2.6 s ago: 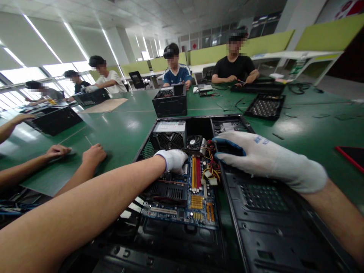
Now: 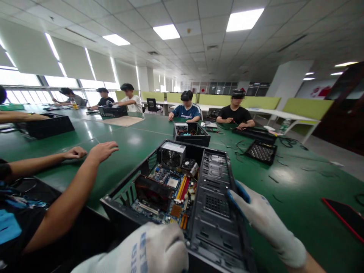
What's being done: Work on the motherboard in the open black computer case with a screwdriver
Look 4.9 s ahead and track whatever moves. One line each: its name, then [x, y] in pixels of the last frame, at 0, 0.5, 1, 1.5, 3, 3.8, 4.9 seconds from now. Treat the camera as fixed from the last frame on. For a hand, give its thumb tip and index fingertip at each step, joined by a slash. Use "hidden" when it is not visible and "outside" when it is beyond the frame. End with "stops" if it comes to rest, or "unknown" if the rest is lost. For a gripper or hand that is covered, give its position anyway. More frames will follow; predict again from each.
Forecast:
black computer case with blue motherboard: [182, 197] [128, 170] [100, 153] stops
black computer case with green motherboard: [191, 135] [191, 135] [189, 137] [190, 138] [208, 197] [213, 209] [214, 209]
CPU cooler with turquoise fan: hidden hidden hidden [184, 135] [184, 135] [194, 191] [216, 186]
left hand: [171, 211]/[171, 207] [168, 223]/[172, 219] [164, 214]/[168, 214] [163, 211]/[165, 212] [193, 218]/[188, 223] [197, 230]/[189, 237] [197, 230]/[190, 236]
right hand: [229, 190]/[223, 182] [158, 162]/[166, 160] [180, 149]/[187, 142] [190, 142]/[191, 138] [218, 258]/[213, 242] [204, 203]/[206, 207] [215, 195]/[220, 196]

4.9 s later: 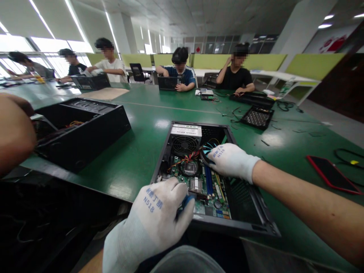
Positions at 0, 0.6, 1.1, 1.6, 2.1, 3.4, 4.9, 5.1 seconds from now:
CPU cooler with turquoise fan: [210, 154] [211, 158] [212, 163] [212, 163] [212, 163] [212, 163] [213, 154] [210, 149]
multicolored power cable bundle: [188, 158] [185, 160] [188, 159] [188, 149] [208, 134] [206, 138] stops
right hand: [209, 163]/[214, 163] [194, 172]/[193, 161] [198, 160]/[200, 157] [200, 148]/[204, 147] [215, 138]/[216, 134] [202, 151]/[207, 137] [211, 144]/[212, 143] [203, 155]/[214, 149]

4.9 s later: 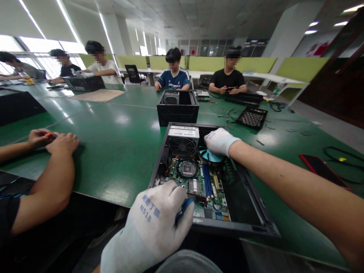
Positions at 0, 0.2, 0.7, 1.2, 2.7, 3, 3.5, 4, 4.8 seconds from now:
CPU cooler with turquoise fan: [211, 155] [208, 151] [210, 148] [210, 145] [246, 137] [245, 139] [244, 141] [242, 144] [241, 144]
left hand: [188, 202]/[182, 209] [188, 202]/[182, 208] [188, 202]/[182, 209] [187, 202]/[182, 208] [186, 173]/[189, 164] [187, 171]/[189, 165] stops
right hand: [208, 145]/[209, 144] [200, 156]/[211, 150] [208, 149]/[210, 145] [208, 152]/[211, 139] [211, 142]/[211, 140] stops

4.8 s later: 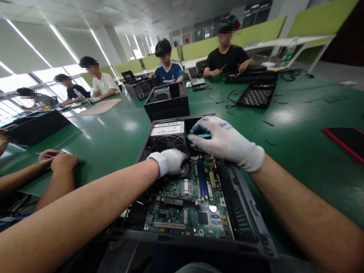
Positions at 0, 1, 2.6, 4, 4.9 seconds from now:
black computer case with green motherboard: [191, 184] [191, 184] hidden [53, 158] [53, 158]
black computer case with black motherboard: [167, 102] [167, 102] [167, 102] [165, 139] [165, 186]
CPU cooler with turquoise fan: [201, 136] [199, 135] hidden [14, 155] hidden
left hand: [182, 172]/[184, 163] [182, 176]/[183, 162] [145, 192]/[148, 194] [142, 189]/[142, 193] [160, 222]/[151, 225]

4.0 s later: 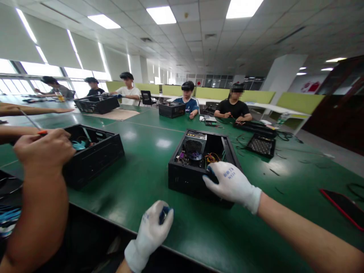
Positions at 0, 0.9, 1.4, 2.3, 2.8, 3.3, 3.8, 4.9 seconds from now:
black computer case with black motherboard: [202, 165] [231, 209] [235, 211] stops
black CPU cooler with green logo: [195, 156] [195, 156] [195, 156] [195, 156] [195, 156] [195, 156] [202, 188] [226, 173]
yellow, red and black cable bundle: [212, 159] [212, 159] [220, 183] [219, 182] [220, 185] hidden hidden [226, 190]
left hand: [171, 209]/[168, 213] [222, 244]/[214, 245] [222, 243]/[213, 245] [223, 244]/[212, 246] [221, 244]/[212, 247] [222, 243]/[213, 245] [222, 242]/[212, 244] [222, 245]/[214, 246]
right hand: [204, 176]/[210, 173] outside/[253, 255] [229, 197]/[224, 194] [225, 191]/[221, 187] [222, 187]/[219, 184] unknown

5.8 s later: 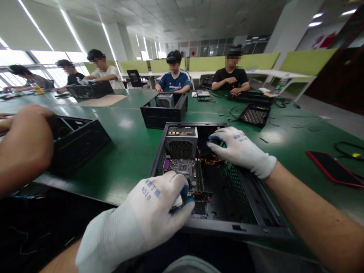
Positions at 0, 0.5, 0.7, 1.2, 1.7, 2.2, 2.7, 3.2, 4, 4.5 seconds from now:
left hand: [187, 202]/[184, 193] [191, 175]/[190, 164] [187, 174]/[188, 165] [183, 170]/[187, 162] [184, 170]/[186, 165] [183, 170]/[186, 165] [183, 171]/[186, 165] [184, 170]/[188, 164] [184, 171]/[187, 164] [183, 176]/[186, 166]

